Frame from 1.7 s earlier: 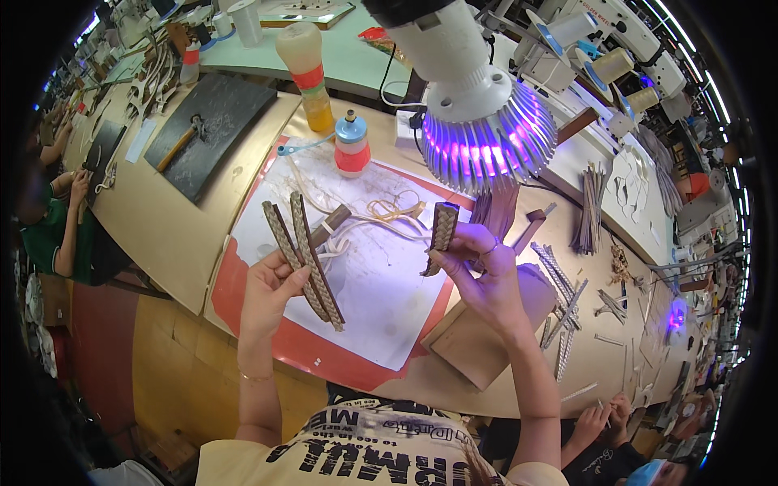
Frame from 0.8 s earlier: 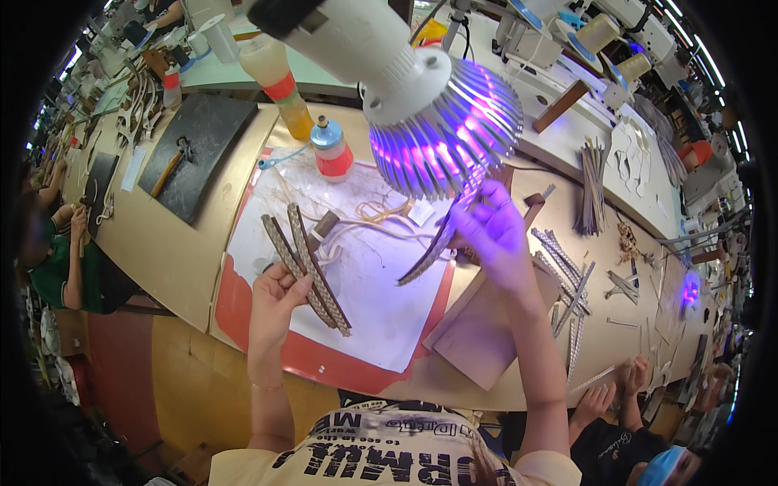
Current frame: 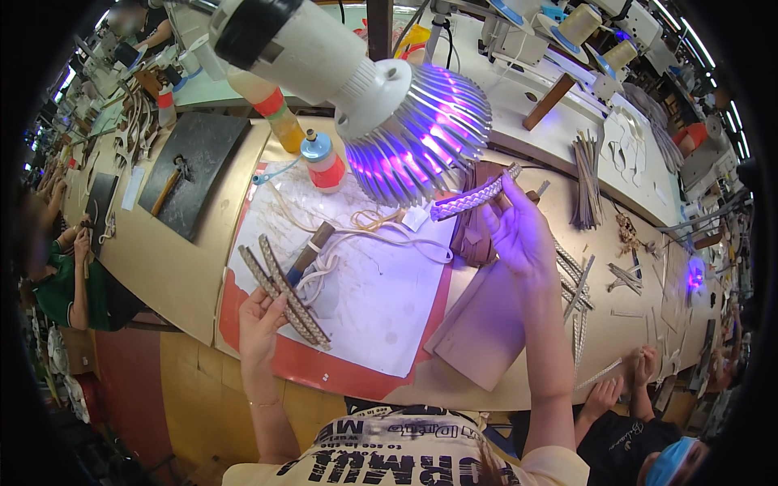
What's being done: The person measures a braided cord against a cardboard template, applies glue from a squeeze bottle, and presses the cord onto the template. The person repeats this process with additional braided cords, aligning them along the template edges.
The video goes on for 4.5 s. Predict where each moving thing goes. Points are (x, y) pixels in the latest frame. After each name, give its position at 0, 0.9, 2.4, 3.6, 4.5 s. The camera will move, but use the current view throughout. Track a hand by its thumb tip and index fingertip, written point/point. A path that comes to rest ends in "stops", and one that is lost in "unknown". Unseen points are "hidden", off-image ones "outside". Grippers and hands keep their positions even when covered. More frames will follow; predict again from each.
pair of braided strips with brown edging: (282, 294) (269, 325) stops
braided strip with gray backing: (478, 196) hidden (527, 228) (467, 283) (467, 298)
brown leather strip: (477, 191) (517, 194) (533, 234) (413, 240) (434, 253)
left hand: (281, 295)/(283, 283) (264, 323)/(263, 322) (255, 319)/(235, 305) (438, 277)/(464, 251) (426, 236)/(437, 240)
right hand: (509, 177)/(500, 174) (516, 179)/(493, 158) (544, 205)/(544, 182) (480, 296)/(486, 294) (486, 305)/(493, 307)

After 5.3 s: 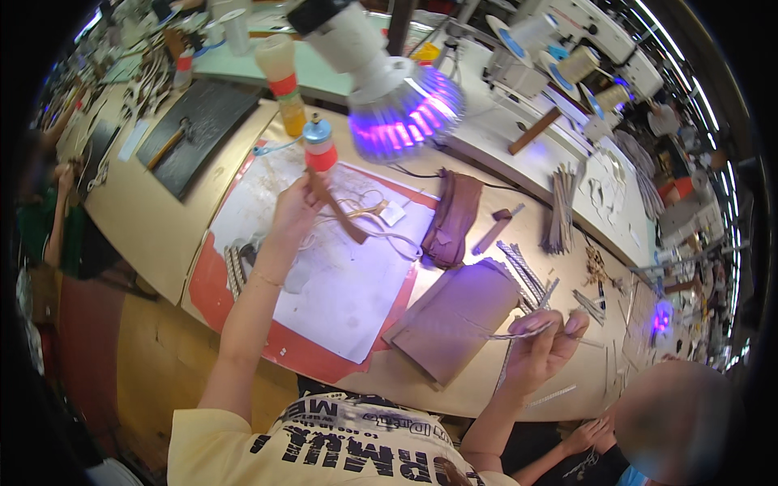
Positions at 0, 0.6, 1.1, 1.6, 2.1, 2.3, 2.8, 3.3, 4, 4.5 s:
braided strip with gray backing: (517, 334) (472, 336) (454, 329) (461, 316) (465, 309) (466, 307) (459, 314) (517, 353) (503, 347) (503, 347)
brown leather strip: (337, 209) (352, 258) (352, 258) (352, 258) (352, 258) (352, 258) (352, 258) (353, 257) (391, 273) (484, 321)
left hand: (306, 172)/(319, 172) (453, 295)/(470, 263) (461, 277)/(465, 264) (457, 241)/(467, 245) (472, 262)/(474, 263) (474, 263)/(478, 265) (462, 234)/(470, 243) (360, 240)/(360, 229) (392, 271)/(400, 280) (456, 326)/(462, 335)
right hand: (550, 324)/(564, 326) (491, 272)/(492, 231) (461, 276)/(453, 253) (472, 287)/(455, 262) (466, 297)/(474, 261) (461, 305)/(471, 269) (472, 294)/(449, 274) (523, 338)/(516, 329) (528, 334)/(546, 324) (506, 314)/(500, 304)

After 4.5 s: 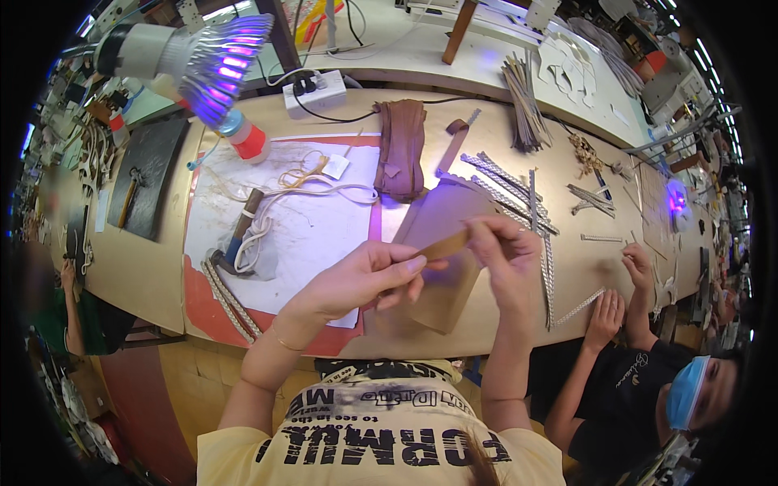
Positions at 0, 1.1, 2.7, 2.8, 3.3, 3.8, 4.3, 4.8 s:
braided strip with gray backing: (503, 268) (503, 268) (503, 268) (503, 268) (503, 268) (503, 276) (502, 275) (413, 230)
brown leather strip: (444, 247) (454, 263) (444, 266) (444, 267) (442, 263) stops
left hand: (418, 260)/(436, 269) (429, 240)/(428, 226) (404, 237)/(406, 226) (402, 213)/(400, 198) (387, 178)/(386, 176) (385, 183)/(386, 170) (441, 268)/(452, 253) (404, 244)/(400, 210)
right hand: (475, 230)/(465, 222) (520, 290)/(512, 293) (478, 304)/(479, 285) (477, 303)/(478, 288) (476, 302)/(476, 286) (502, 292)/(509, 288) (505, 288)/(512, 290) (429, 292)/(432, 282)

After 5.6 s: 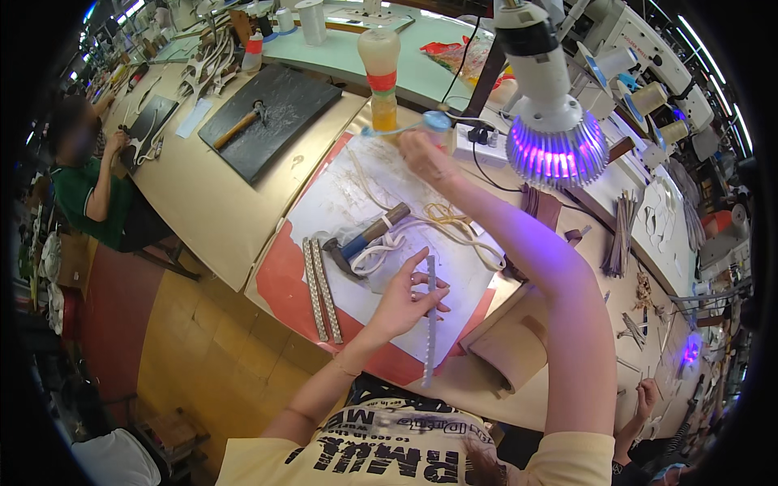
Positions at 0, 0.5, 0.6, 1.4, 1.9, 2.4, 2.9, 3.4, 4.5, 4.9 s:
braided strip with gray backing: (430, 318) (442, 319) (445, 323) (511, 342) (523, 359) (524, 356) (538, 350) (545, 346) (544, 331) (518, 312)
glue squeeze bottle with blue cap and red label: (436, 136) (571, 212) (593, 228) (634, 330) (640, 344) (642, 342) (635, 346) (624, 354) (610, 355) (619, 341)
left hand: (443, 291)/(425, 248) (457, 292)/(452, 258) (461, 296)/(461, 262) (547, 317)/(562, 293) (556, 333)/(573, 302) (556, 334)/(573, 302) (554, 332)/(578, 297) (559, 334)/(584, 285) (560, 321)/(569, 292) (530, 291)/(539, 281)
right hand: (435, 146)/(417, 139) (544, 208)/(572, 192) (574, 226)/(595, 212) (614, 313)/(649, 310) (621, 322)/(650, 322) (629, 321)/(651, 321) (616, 327)/(641, 323) (593, 339)/(630, 333) (580, 343)/(616, 336) (611, 336)/(622, 321)

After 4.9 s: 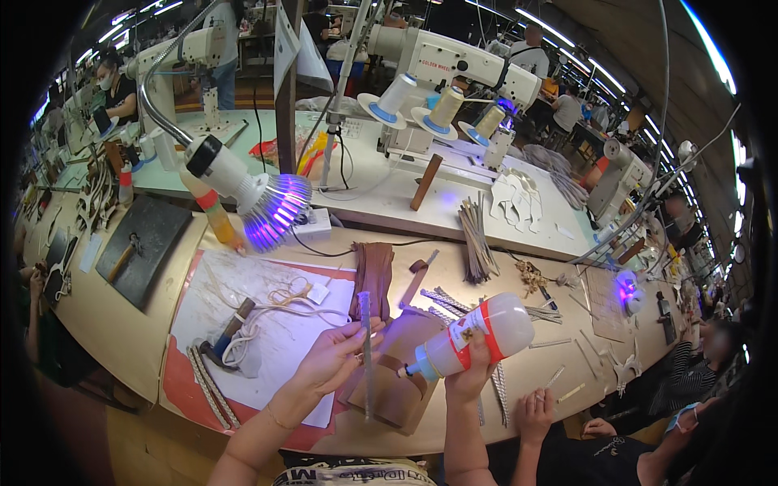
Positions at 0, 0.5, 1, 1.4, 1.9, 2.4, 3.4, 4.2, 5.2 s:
braided strip with gray backing: (367, 355) (456, 443) (454, 415) (452, 417) (453, 417) (453, 417) (454, 415) (455, 414) (323, 351)
glue squeeze bottle with blue cap and red label: (477, 338) (541, 421) (510, 425) (498, 407) (492, 416) (487, 430) (484, 459) (489, 444) (462, 258)
left hand: (366, 333)/(379, 321) (454, 426)/(461, 423) (464, 396)/(464, 392) (460, 397)/(461, 393) (462, 396)/(461, 392) (461, 396)/(461, 391) (462, 395)/(462, 390) (461, 396)/(462, 391) (312, 346)/(319, 334)
right hand: (467, 338)/(480, 318) (535, 417)/(551, 400) (495, 414)/(516, 404) (479, 399)/(499, 389) (475, 409)/(496, 400) (466, 424)/(503, 415) (470, 454)/(496, 443) (472, 436)/(494, 429) (466, 259)/(458, 249)

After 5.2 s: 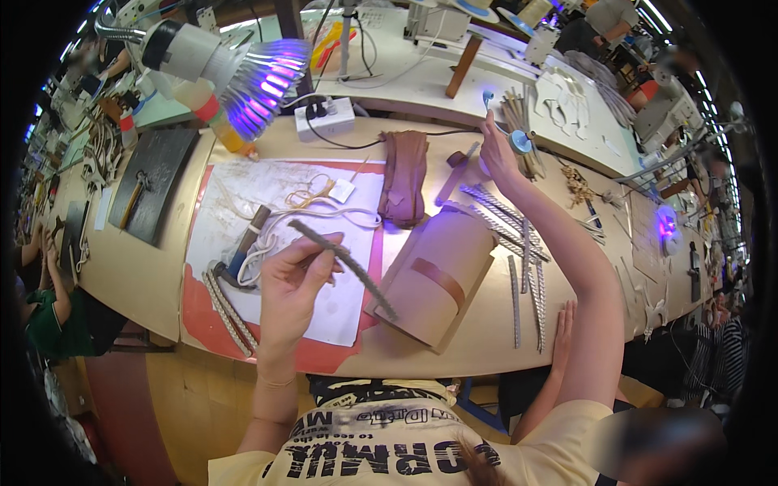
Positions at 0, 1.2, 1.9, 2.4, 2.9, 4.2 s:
braided strip with gray backing: (344, 261) (430, 315) (326, 196) (519, 219) (493, 279) (456, 276)
left hand: (330, 255)/(339, 239) (430, 323)/(453, 322) (306, 203)/(318, 193) (427, 316)/(427, 271) (471, 359)/(475, 313) (423, 305)/(421, 282)
right hand: (510, 156)/(501, 144) (441, 319)/(432, 298) (305, 160)/(308, 166) (520, 180)/(509, 189) (494, 272)/(489, 274) (447, 262)/(455, 241)

